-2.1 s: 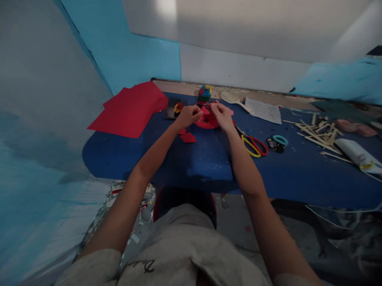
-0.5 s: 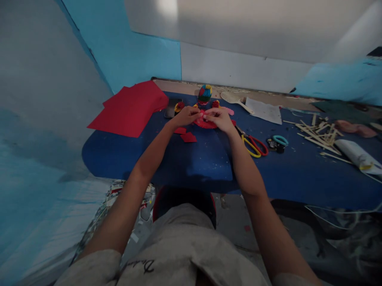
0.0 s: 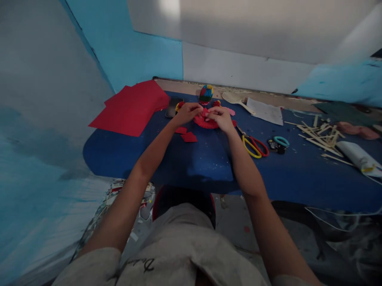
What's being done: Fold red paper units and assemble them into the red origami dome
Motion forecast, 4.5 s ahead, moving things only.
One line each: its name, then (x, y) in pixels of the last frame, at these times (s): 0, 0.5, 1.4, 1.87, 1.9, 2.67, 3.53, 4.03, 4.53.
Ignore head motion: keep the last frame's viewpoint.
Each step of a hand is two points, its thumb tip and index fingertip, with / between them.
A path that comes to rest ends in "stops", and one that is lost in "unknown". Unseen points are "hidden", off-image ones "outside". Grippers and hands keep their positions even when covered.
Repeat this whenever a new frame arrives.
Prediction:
right hand: (204, 115)/(206, 114) (206, 110)/(207, 113) (205, 113)/(205, 114) (204, 114)/(202, 116) (204, 114)/(202, 115) (203, 113)/(202, 113) (202, 111)/(200, 107) (203, 111)/(206, 109) (211, 104)/(208, 108)

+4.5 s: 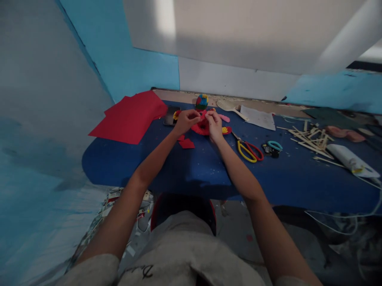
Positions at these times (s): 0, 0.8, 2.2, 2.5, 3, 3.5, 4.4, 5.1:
left hand: (200, 118)/(199, 119) (201, 119)/(200, 122) (196, 114)/(196, 119) (183, 107)/(185, 110) (188, 120)/(188, 112) (184, 110)/(178, 96) (192, 109)/(191, 105) (204, 115)/(205, 118)
right hand: (206, 112)/(204, 116) (203, 118)/(201, 119) (197, 120)/(196, 118) (201, 119)/(201, 120) (203, 117)/(203, 118) (204, 115)/(204, 116) (209, 115)/(210, 115) (208, 117)/(208, 115)

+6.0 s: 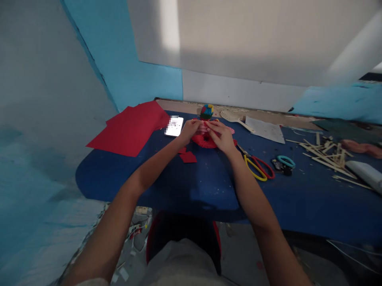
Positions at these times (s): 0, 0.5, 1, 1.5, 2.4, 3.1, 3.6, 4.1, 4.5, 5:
red origami dome: (205, 140) (205, 140) (205, 140) (205, 140) (205, 140) (208, 138) (210, 131) (209, 141) (209, 141) (208, 135)
small folded red paper unit: (204, 123) (211, 123) (210, 127) (211, 124) (211, 128) (218, 130) (238, 122) (234, 122) (229, 125) (231, 125)
left hand: (203, 122)/(205, 125) (212, 127)/(210, 124) (211, 127)/(209, 125) (209, 126)/(209, 128) (211, 131)/(208, 135) (202, 151)/(208, 139) (205, 125)/(203, 129) (206, 123)/(203, 135) (209, 124)/(202, 136) (206, 138)/(209, 119)
right hand: (209, 130)/(204, 125) (210, 127)/(212, 122) (208, 131)/(208, 124) (213, 124)/(211, 126) (211, 131)/(211, 129) (217, 133)/(218, 133) (238, 121)/(239, 121) (234, 120)/(233, 122) (228, 123)/(228, 124) (232, 122)/(231, 124)

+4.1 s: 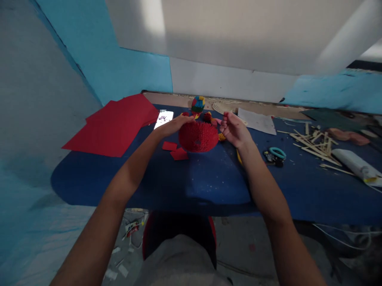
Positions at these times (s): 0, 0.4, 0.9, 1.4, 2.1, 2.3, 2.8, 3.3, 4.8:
red origami dome: (199, 136) (199, 136) (198, 130) (194, 126) (196, 140) stops
small folded red paper unit: (226, 114) (221, 117) (223, 118) (224, 118) (210, 126) (210, 127) (210, 127) (210, 126) hidden
left hand: (196, 116)/(193, 129) (199, 117)/(192, 131) (196, 133)/(199, 112) (197, 125)/(197, 113) (203, 139)/(203, 132) (203, 139)/(203, 133) (203, 139)/(202, 134) (203, 138)/(201, 135) (203, 143)/(190, 140)
right hand: (225, 112)/(225, 114) (220, 116)/(220, 117) (223, 115)/(222, 117) (223, 115)/(223, 116) (210, 126)/(210, 124) (210, 125)/(210, 124) (208, 127)/(209, 125) (208, 126)/(209, 125) (204, 134)/(207, 130)

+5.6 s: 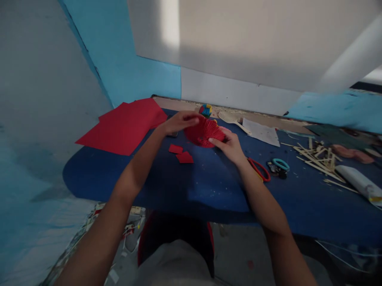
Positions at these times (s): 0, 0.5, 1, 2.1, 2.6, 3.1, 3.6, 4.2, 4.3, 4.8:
red origami dome: (204, 131) (210, 129) (208, 134) (202, 141) (202, 142) (203, 143) (207, 139) stops
right hand: (209, 140)/(210, 136) (211, 136)/(213, 131) (209, 139)/(208, 135) (206, 146)/(203, 143) (207, 146)/(202, 143) (206, 146)/(202, 143) (209, 139)/(213, 128) stops

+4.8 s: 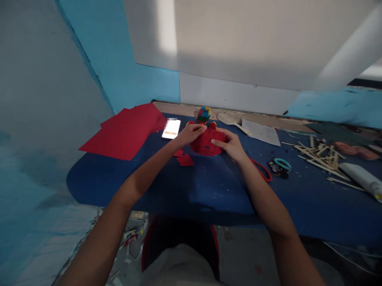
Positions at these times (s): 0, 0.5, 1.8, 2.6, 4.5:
left hand: (207, 125)/(201, 136) (208, 131)/(203, 137) (209, 134)/(198, 139) (209, 130)/(195, 138) (206, 124)/(199, 132)

